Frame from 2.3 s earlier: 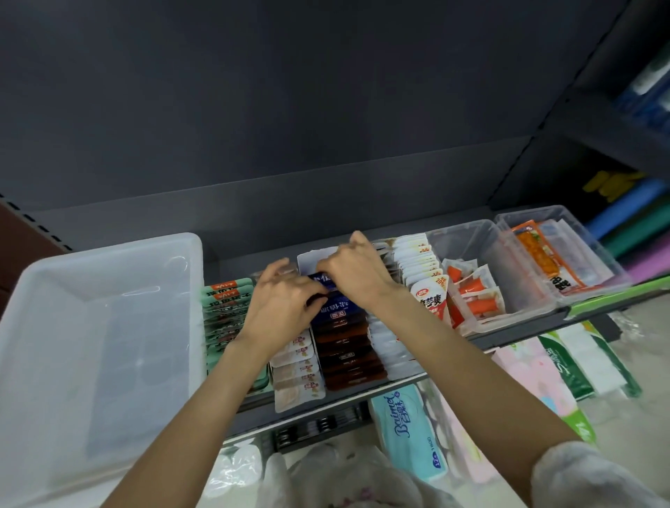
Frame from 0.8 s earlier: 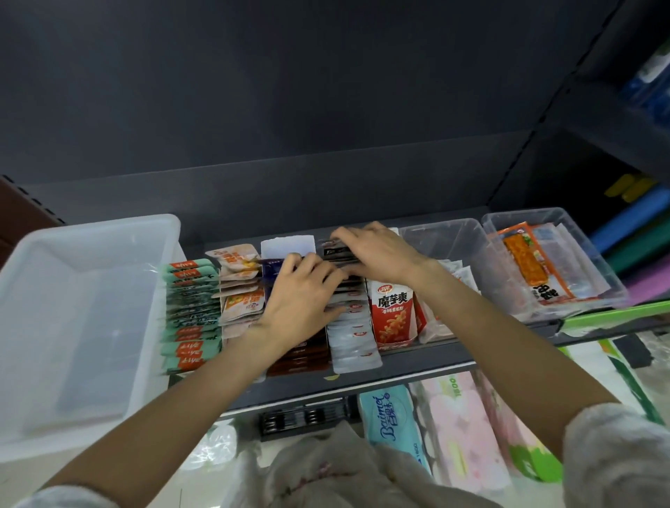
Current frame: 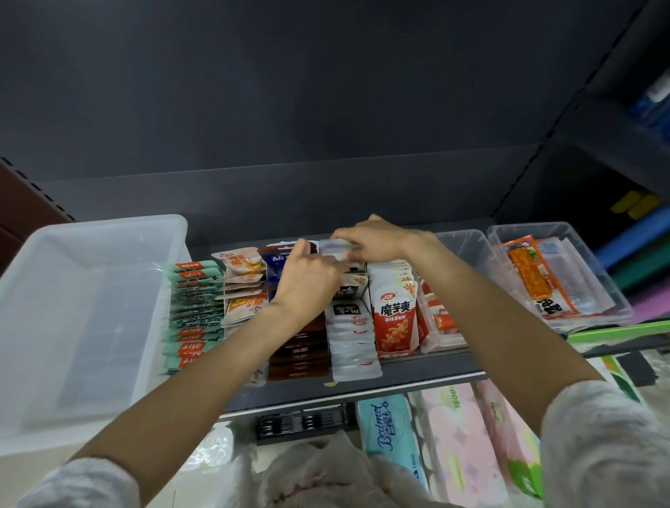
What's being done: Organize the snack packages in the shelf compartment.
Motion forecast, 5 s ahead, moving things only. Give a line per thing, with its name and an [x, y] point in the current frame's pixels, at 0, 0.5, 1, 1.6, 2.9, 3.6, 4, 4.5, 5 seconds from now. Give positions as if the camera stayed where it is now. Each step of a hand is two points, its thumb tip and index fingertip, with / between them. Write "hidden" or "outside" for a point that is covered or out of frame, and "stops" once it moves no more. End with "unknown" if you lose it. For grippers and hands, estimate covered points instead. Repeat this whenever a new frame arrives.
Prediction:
row of white and black kelp snack packets: [350, 309] [353, 314] [356, 310] [348, 303] [349, 290] [347, 298] [347, 293] [346, 295] [346, 298]
left hand: [320, 286]/[329, 283] [354, 315]/[352, 292] [342, 311]/[353, 301] [339, 293]/[341, 249] [340, 289]/[344, 245] [335, 299]/[335, 282] [338, 295]/[335, 282] [332, 288]/[332, 283] [328, 286]/[330, 273]
right hand: [342, 252]/[332, 243] [347, 273]/[340, 238] [345, 288]/[341, 250] [356, 263]/[347, 232] [371, 313]/[353, 302] [366, 386]/[359, 332] [373, 315]/[355, 300] [360, 323]/[354, 296] [357, 307]/[373, 257]

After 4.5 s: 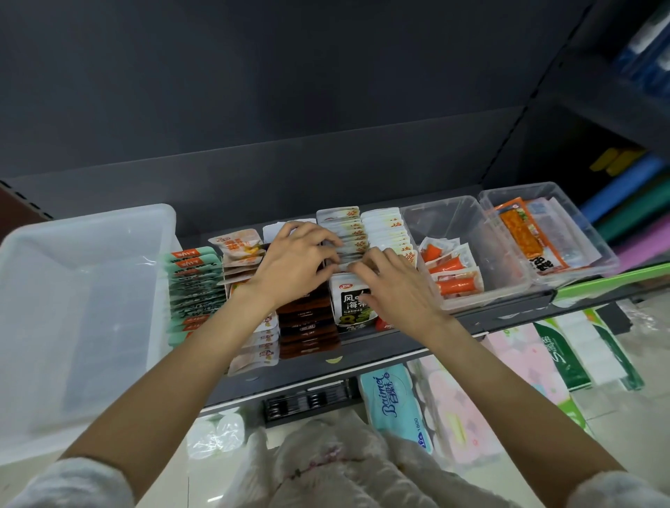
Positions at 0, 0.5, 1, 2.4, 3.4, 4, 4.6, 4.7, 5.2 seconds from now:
left hand: [335, 264]/[334, 258] [333, 260]/[334, 248] [344, 288]/[338, 262] [342, 284]/[331, 269] [344, 287]/[339, 265] [356, 281]/[331, 252] [357, 297]/[334, 251] [345, 285]/[338, 253] [332, 219]/[322, 229]
right hand: [365, 296]/[357, 269] [361, 280]/[373, 230] [361, 290]/[367, 254] [364, 246]/[345, 239] [345, 257]/[356, 256] [392, 235]/[387, 232] [377, 260]/[374, 235] [386, 237]/[380, 215] [341, 215]/[335, 213]

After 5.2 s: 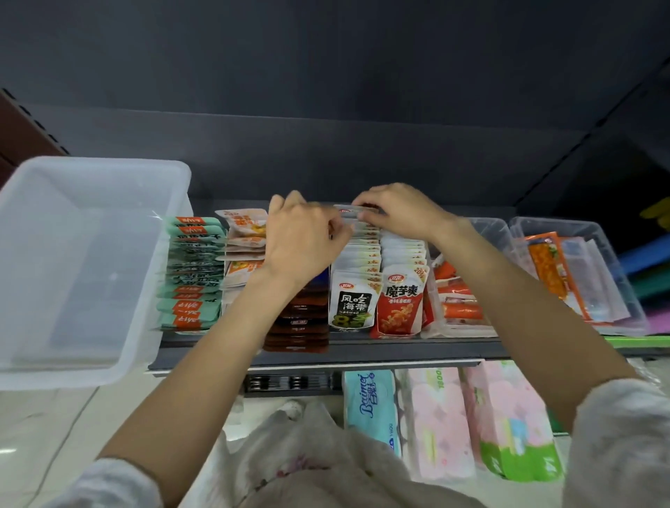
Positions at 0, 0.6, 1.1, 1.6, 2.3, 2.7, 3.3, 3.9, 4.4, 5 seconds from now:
row of white and black kelp snack packets: [357, 268] [357, 270] [364, 270] [366, 271] [370, 267] [375, 268] [367, 270] [362, 267] [358, 269] [336, 291]
row of blue and brown snack packets: [303, 309] [303, 309] [303, 309] [303, 309] [303, 309] [303, 309] [303, 309] [303, 309] [303, 309] [294, 285]
left hand: [346, 217]/[334, 224] [358, 240]/[350, 215] [370, 285]/[352, 225] [372, 288]/[355, 226] [386, 287]/[366, 225] [392, 283]/[373, 224] [360, 291]/[359, 235] [351, 280]/[342, 229] [362, 276]/[346, 227] [278, 302]/[272, 274]
right hand: [358, 213]/[352, 209] [346, 215]/[342, 220] [351, 217]/[354, 223] [349, 227]/[342, 230] [377, 199]/[363, 190] [376, 230]/[371, 202] [399, 262]/[403, 231] [364, 278]/[383, 229] [356, 233]/[362, 194] [293, 247]/[291, 215]

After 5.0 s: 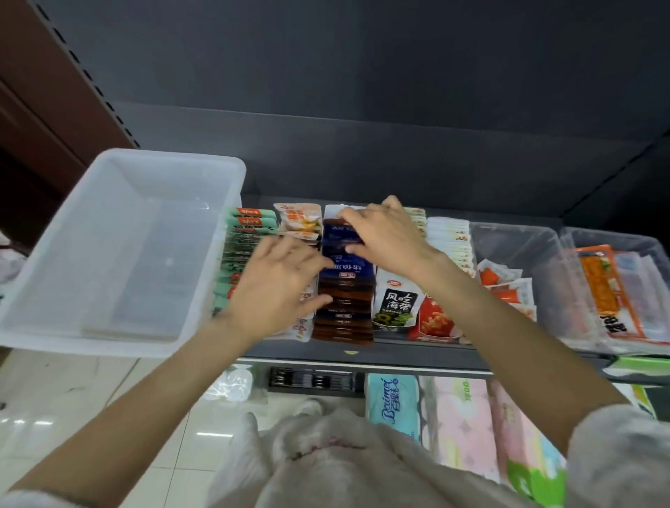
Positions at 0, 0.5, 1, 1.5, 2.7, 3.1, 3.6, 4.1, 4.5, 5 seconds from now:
left hand: [328, 293]/[323, 266] [318, 280]/[329, 273] [351, 285]/[347, 263] [337, 294]/[360, 263] [330, 280]/[342, 271] [330, 275]/[335, 237] [327, 264]/[325, 237] [331, 255]/[322, 225] [320, 266]/[313, 244] [335, 261]/[325, 223]
right hand: [342, 243]/[342, 212] [347, 214]/[345, 206] [348, 230]/[347, 205] [347, 231]/[341, 203] [352, 227]/[341, 197] [362, 218]/[355, 190] [394, 213]/[387, 203] [363, 255]/[375, 234] [371, 267]/[378, 257] [356, 230]/[359, 195]

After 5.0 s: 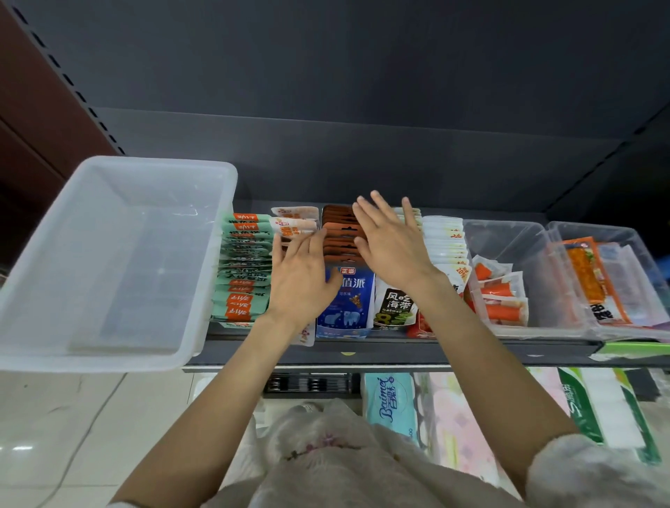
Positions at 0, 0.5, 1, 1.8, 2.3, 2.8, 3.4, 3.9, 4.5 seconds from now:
row of blue and brown snack packets: [347, 270] [343, 279] [338, 284] stops
row of white and orange snack packets: [294, 225] [294, 225] [271, 275] [262, 271] [278, 275] [282, 277] [267, 274] [278, 272] [273, 274]
left hand: [337, 263]/[324, 226] [207, 265]/[209, 260] [285, 294]/[282, 269] [285, 236]/[280, 223] [296, 299]/[303, 265] [283, 283]/[289, 277] [297, 280]/[292, 256] [289, 307]/[295, 278] [285, 271]/[292, 260]
right hand: [356, 231]/[356, 197] [328, 247]/[328, 203] [296, 222]/[296, 211] [301, 234]/[299, 211] [303, 224]/[300, 210] [302, 226]/[301, 215] [306, 238]/[298, 219] [303, 231]/[296, 216] [299, 233]/[294, 222]

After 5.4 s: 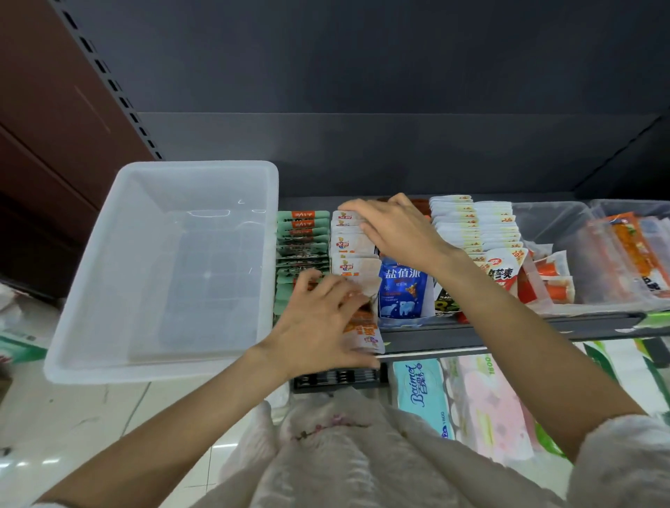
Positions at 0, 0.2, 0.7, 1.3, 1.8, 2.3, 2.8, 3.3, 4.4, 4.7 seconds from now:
left hand: [375, 353]/[358, 302] [349, 315]/[358, 307] [348, 284]/[354, 254] [349, 286]/[345, 260] [350, 289]/[345, 265] [345, 285]/[341, 248] [333, 290]/[338, 239] [336, 258]/[322, 233] [354, 264]/[341, 225] [351, 265]/[331, 223]
right hand: [362, 220]/[342, 201] [365, 220]/[345, 204] [361, 198]/[348, 193] [358, 203]/[345, 202] [356, 220]/[344, 222] [354, 241]/[344, 208] [347, 227]/[349, 215] [369, 253]/[369, 223] [368, 229]/[366, 220] [370, 226]/[365, 227]

